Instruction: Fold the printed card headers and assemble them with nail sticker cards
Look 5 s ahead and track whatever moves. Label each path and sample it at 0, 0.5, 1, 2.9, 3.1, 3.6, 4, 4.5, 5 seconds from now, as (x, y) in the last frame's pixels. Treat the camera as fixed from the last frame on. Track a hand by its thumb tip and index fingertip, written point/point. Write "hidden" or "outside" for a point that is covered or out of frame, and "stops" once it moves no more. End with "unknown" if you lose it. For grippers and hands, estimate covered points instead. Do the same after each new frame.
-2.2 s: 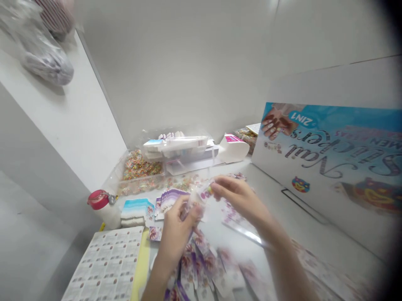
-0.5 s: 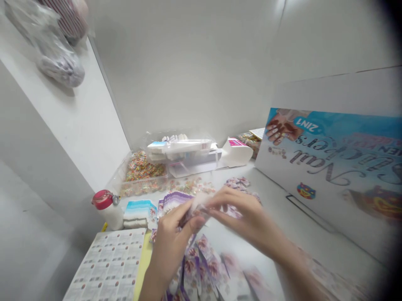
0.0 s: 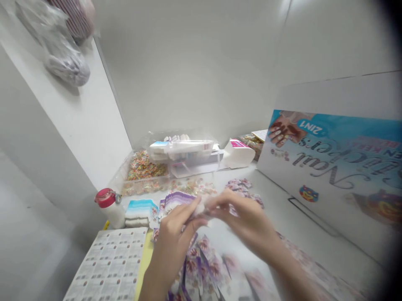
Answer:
small purple floral card sleeve: (200, 210) (202, 208) (202, 220) hidden hidden hidden hidden hidden hidden
nail sticker strip: hidden hidden hidden (265, 232) (266, 230) (263, 208) (211, 206) (204, 217) (213, 240)
left hand: (205, 218)/(205, 199) (207, 218)/(203, 197) (209, 223)/(209, 215) (201, 216)/(198, 198) (201, 216)/(199, 199) (229, 233)/(220, 208) (217, 214)/(217, 217) (197, 210)/(197, 202) (194, 213)/(198, 206)
right hand: (211, 211)/(210, 214) (216, 215)/(203, 214) (211, 215)/(204, 201) (250, 207)/(252, 205) (249, 207)/(251, 204) (253, 191)/(259, 199) (223, 196)/(229, 167) (209, 205)/(206, 201) (209, 207)/(202, 209)

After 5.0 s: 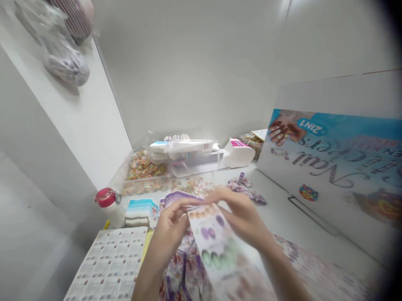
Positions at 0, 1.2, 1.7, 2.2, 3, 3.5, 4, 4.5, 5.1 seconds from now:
nail sticker strip: (212, 238) (177, 184) (206, 218) (195, 226) (195, 237) (195, 185) (190, 187) (188, 220) (189, 203)
left hand: (194, 212)/(198, 205) (190, 197)/(191, 201) (196, 207)/(194, 192) (185, 197)/(188, 192) (182, 198)/(180, 187) (192, 201)/(192, 193) (194, 202)/(190, 197) (185, 200)/(188, 195) (173, 197)/(188, 200)
right hand: (209, 206)/(202, 208) (215, 188)/(207, 184) unknown

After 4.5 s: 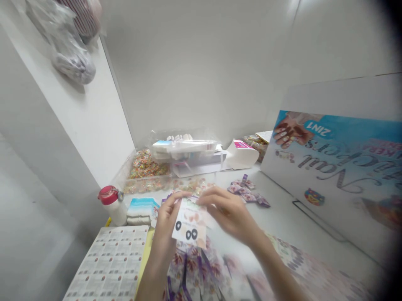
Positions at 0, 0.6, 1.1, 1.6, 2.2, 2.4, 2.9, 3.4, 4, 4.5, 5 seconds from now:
nail sticker strip: (191, 220) (193, 203) (197, 198) (190, 198) (197, 201) (204, 193) (209, 191) (204, 201) (211, 201) hidden hidden
small purple floral card sleeve: hidden hidden hidden hidden hidden hidden (182, 202) (188, 202) (202, 211) (203, 212) (200, 209)
left hand: (188, 200)/(191, 195) (177, 197)/(192, 200) (195, 202)/(183, 182) (189, 198)/(192, 196) (199, 202)/(200, 196) (203, 222)/(192, 196) (181, 195)/(177, 184) (184, 190)/(189, 189) (205, 208)/(209, 207) (208, 214)/(211, 212) (206, 208)/(207, 205)
right hand: (208, 205)/(196, 206) (205, 204)/(200, 205) (205, 197)/(203, 192) (219, 194)/(208, 183) (199, 198)/(196, 192) (205, 191)/(204, 194) (209, 188)/(211, 196) (210, 200)/(211, 203) (216, 194)/(212, 195) (222, 206)/(197, 197) (207, 204)/(201, 201)

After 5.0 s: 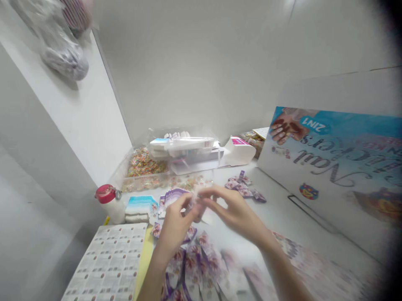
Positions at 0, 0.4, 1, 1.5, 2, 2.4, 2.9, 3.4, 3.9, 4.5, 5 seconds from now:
small purple floral card sleeve: (197, 206) (201, 197) (197, 209) (195, 210) (242, 187) hidden hidden hidden hidden hidden hidden
nail sticker strip: hidden hidden hidden hidden (255, 231) (258, 231) (239, 193) (197, 208) (198, 238) (196, 191) (192, 183)
left hand: (203, 205)/(204, 201) (203, 208)/(198, 196) (198, 207)/(198, 203) (195, 204)/(193, 200) (200, 210)/(189, 187) (201, 212)/(193, 191) (230, 223)/(228, 209) (191, 198)/(187, 193) (183, 195)/(186, 192) (194, 199)/(193, 194) (194, 199)/(192, 201)
right hand: (204, 200)/(198, 197) (206, 198)/(205, 184) (200, 203)/(199, 203) (201, 203)/(198, 211) (240, 189)/(239, 188) (237, 198)/(240, 201) (247, 172)/(246, 170) (202, 202)/(200, 204) (207, 203)/(192, 202) (203, 199)/(197, 198) (212, 196)/(200, 200)

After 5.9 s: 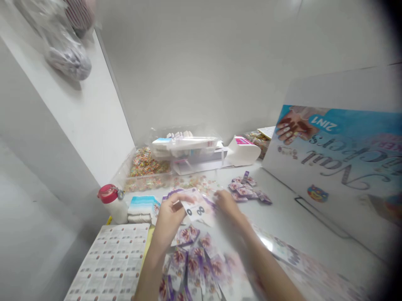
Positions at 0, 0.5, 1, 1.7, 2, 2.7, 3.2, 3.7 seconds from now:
nail sticker strip: (195, 207) (187, 188) (192, 201) (189, 199) (191, 198) (206, 191) (203, 194) (200, 199)
small purple floral card sleeve: hidden hidden hidden hidden hidden (178, 218) (187, 206) (195, 209)
left hand: (189, 209)/(193, 202) (190, 193)/(185, 193) (192, 199)/(192, 197) (194, 197)/(187, 186) (194, 197)/(190, 193) (181, 217)/(188, 205) (189, 209)/(191, 206) (202, 207)/(202, 196)
right hand: (213, 197)/(215, 195) (219, 190)/(211, 186) (202, 197)/(197, 197) (216, 194)/(209, 185) (200, 197)/(203, 189) (207, 185)/(209, 190) (204, 187)/(206, 193) (201, 196)/(202, 199)

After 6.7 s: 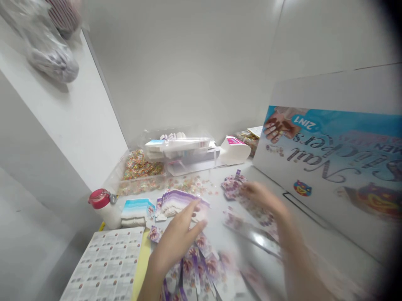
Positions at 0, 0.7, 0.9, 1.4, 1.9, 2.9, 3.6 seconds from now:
nail sticker strip: (242, 228) (201, 226) (199, 223) (197, 228) (197, 197) (209, 216) (190, 228)
left hand: (205, 222)/(201, 199) (205, 208)/(206, 206) (197, 208)/(194, 209) (188, 205)/(192, 200) (191, 210)/(195, 204) (188, 204)/(184, 186) (172, 201)/(177, 195)

